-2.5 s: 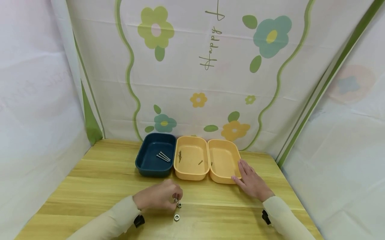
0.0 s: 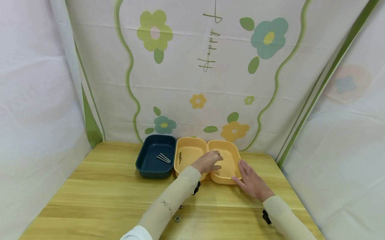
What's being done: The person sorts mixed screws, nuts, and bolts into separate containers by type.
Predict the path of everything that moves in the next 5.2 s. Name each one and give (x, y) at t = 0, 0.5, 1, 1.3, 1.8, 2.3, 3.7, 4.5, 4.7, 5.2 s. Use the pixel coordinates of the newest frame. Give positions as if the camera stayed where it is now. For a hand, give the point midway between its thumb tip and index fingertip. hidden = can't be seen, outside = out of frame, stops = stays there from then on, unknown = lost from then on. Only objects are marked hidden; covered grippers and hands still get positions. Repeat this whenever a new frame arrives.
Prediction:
small steel hex nut: (180, 207) (180, 207) (180, 207) (180, 207) (180, 207) (180, 207) (181, 203) (185, 192) (187, 188) (196, 177)
left hand: (222, 166) (211, 162) (200, 166) (194, 173) (186, 193) (182, 204) (181, 209) (185, 197) (187, 193) (196, 182)

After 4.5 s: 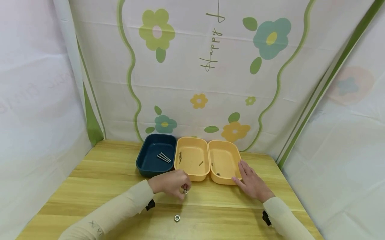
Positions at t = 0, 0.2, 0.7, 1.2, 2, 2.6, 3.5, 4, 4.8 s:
small steel hex nut: (185, 191) (187, 188) (197, 177) (206, 169) (219, 167) (222, 168) (225, 170) stops
left hand: (185, 197) (187, 193) (196, 182) (206, 173) (220, 171) (225, 162) (200, 166) (184, 187) (176, 219)

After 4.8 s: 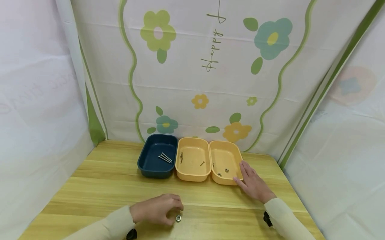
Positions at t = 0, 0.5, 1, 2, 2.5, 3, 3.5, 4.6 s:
larger steel hex nut: (179, 218) (178, 218) (178, 219) (183, 201) (193, 184) (210, 174) (215, 167) (220, 157)
left hand: (177, 219) (177, 224) (178, 224) (183, 206) (192, 189) (210, 179) (215, 171) unknown

